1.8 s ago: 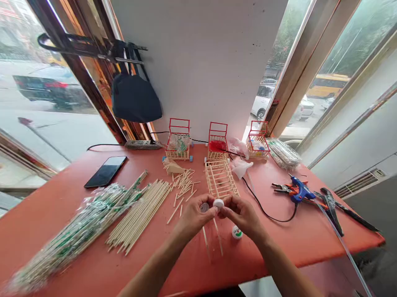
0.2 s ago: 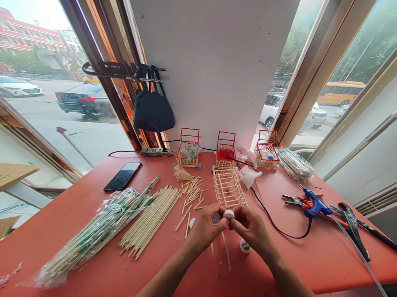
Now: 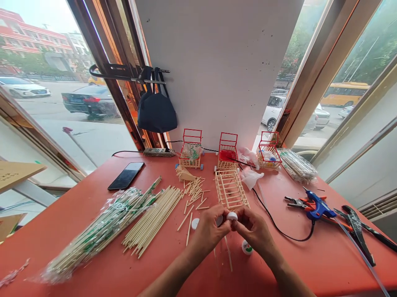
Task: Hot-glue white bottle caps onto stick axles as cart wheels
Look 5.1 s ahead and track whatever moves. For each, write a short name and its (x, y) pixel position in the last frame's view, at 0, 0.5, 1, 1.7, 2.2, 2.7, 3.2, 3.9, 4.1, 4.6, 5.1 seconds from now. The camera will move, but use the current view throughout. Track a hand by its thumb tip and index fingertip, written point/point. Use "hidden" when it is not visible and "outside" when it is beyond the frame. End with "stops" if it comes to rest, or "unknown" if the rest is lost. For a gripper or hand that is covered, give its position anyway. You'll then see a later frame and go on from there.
left hand: (229, 221)/(233, 224) (229, 220)/(232, 224) (229, 216)/(230, 220) (230, 220)/(230, 222) (233, 226)/(230, 230) (231, 225)/(229, 228) (230, 226)/(229, 229) (229, 223)/(230, 227) (228, 222)/(230, 225) (238, 223)/(238, 215) (240, 230)/(240, 219)
right hand: (230, 220)/(234, 222) (231, 217)/(233, 219) (230, 217)/(231, 216) (230, 217)/(233, 222) (228, 226)/(232, 230) (228, 224)/(232, 228) (230, 226)/(234, 227) (230, 224)/(233, 225) (231, 221)/(232, 221) (238, 220)/(232, 217) (240, 225)/(232, 222)

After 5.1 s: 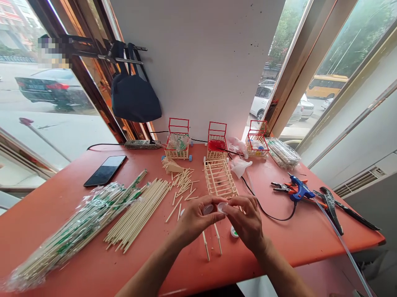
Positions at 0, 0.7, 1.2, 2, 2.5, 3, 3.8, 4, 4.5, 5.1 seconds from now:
white bottle cap: (208, 210) (208, 211) (190, 195) (179, 183) (186, 186) (207, 203) hidden hidden hidden (234, 218)
white bottle cap with green print: (234, 232) (234, 232) (234, 232) (234, 232) (237, 230) (234, 225) (256, 165) (256, 164) (251, 167) (219, 189)
left hand: (227, 214)/(228, 205) (225, 212)/(230, 202) (197, 183)/(199, 182) (180, 188)/(178, 179) (193, 186)/(190, 180) (217, 209)/(217, 202) (228, 232)/(241, 234) (243, 240)/(244, 246) (238, 233)/(241, 237) (221, 188)/(231, 185)
right hand: (228, 210)/(220, 208) (229, 214)/(227, 198) (229, 215)/(223, 205) (237, 206)/(231, 204) (239, 232)/(234, 228) (240, 227)/(229, 217) (257, 170)/(257, 165) (259, 166)/(259, 164) (255, 169)/(254, 168) (224, 197)/(220, 195)

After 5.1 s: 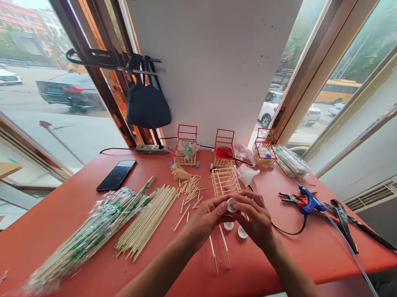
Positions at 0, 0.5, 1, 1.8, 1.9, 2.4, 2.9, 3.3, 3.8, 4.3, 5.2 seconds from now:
white bottle cap with green print: (232, 205) (229, 209) (205, 188) (200, 188) (200, 188) (201, 189) (210, 195) (221, 207) (226, 214) (206, 217) hidden
crumpled brown paper: (181, 172) (181, 172) (181, 172) (181, 172) (181, 172) (181, 172) (181, 172) (181, 172) (181, 172) (181, 173) (203, 215)
left hand: (233, 202)/(242, 197) (229, 215)/(231, 208) (206, 191)/(207, 185) (202, 190)/(201, 184) (202, 190)/(202, 185) (204, 190)/(203, 185) (216, 202)/(212, 191) (225, 214)/(225, 201) (233, 222)/(236, 210) (180, 175)/(184, 176) (201, 201)/(205, 192)
right hand: (234, 210)/(231, 208) (232, 219)/(227, 213) (283, 188)/(275, 203) (253, 163)/(254, 160) (251, 167)/(252, 164) (257, 168)/(258, 165) (276, 163)/(271, 166) (229, 217)/(223, 208) (229, 221)/(223, 216) (210, 220)/(208, 220) (203, 200)/(205, 203)

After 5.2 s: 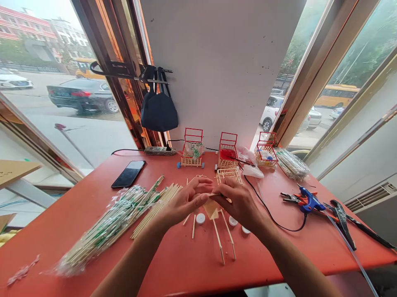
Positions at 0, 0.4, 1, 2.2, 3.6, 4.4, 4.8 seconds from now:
crumpled brown paper: (212, 208) (210, 242) hidden (171, 173) stops
left hand: (211, 195)/(213, 189) (222, 211)/(213, 216) (187, 171)/(188, 167) (226, 202)/(232, 199) (219, 203)/(227, 200) (231, 205)/(222, 204) (233, 207)/(224, 204)
right hand: (212, 195)/(213, 198) (221, 203)/(223, 213) (236, 192)/(239, 204) (227, 198)/(230, 202) (225, 203)/(223, 196) (226, 207)/(223, 200) (228, 207)/(224, 202)

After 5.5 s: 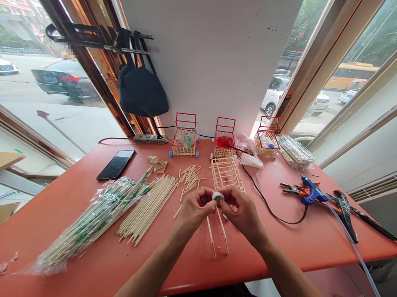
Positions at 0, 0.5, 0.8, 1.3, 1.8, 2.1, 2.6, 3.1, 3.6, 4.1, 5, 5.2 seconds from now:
left hand: (220, 201)/(217, 199) (221, 201)/(217, 199) (220, 203)/(218, 200) (219, 198)/(219, 192) (219, 201)/(217, 198) (218, 204)/(215, 201) (220, 202)/(218, 194) (220, 203)/(218, 191) (218, 200)/(218, 190) (224, 200)/(216, 193) (217, 197)/(223, 195) (220, 197)/(221, 189)
right hand: (220, 199)/(216, 197) (217, 200)/(216, 198) (220, 201)/(216, 198) (217, 199)/(216, 191) (216, 203)/(216, 196) (215, 204)/(216, 198) (218, 200)/(218, 196) (224, 204)/(220, 186) (222, 202)/(219, 193) (217, 206)/(212, 198) (220, 201)/(220, 194) (223, 200)/(218, 194)

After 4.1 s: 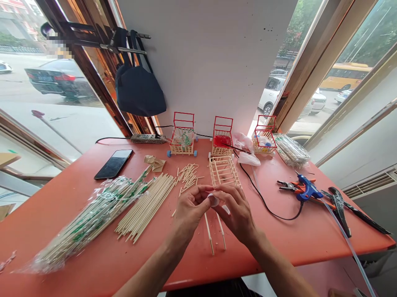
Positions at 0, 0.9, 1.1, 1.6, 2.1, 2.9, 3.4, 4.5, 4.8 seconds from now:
white bottle cap with green print: (213, 200) (219, 193) (221, 192) (216, 195) (211, 197) (219, 204) (213, 195) (202, 189) (203, 189)
blue hot glue gun: (308, 190) (308, 190) (308, 190) (308, 190) (308, 190) (311, 192) (348, 184) (232, 182) (232, 186)
left hand: (221, 196)/(214, 190) (214, 193)/(220, 192) (216, 194)/(218, 186) (218, 199)/(219, 187) (212, 201)/(210, 185) (222, 213)/(220, 193) (217, 203)/(212, 185) (205, 193)/(202, 177) (205, 192)/(203, 180)
right hand: (214, 203)/(209, 195) (217, 198)/(217, 191) (220, 197)/(215, 191) (233, 207)/(231, 183) (366, 211)/(360, 220) (304, 187)/(306, 194) (323, 189)/(320, 188) (235, 192)/(235, 202) (233, 195)/(242, 206)

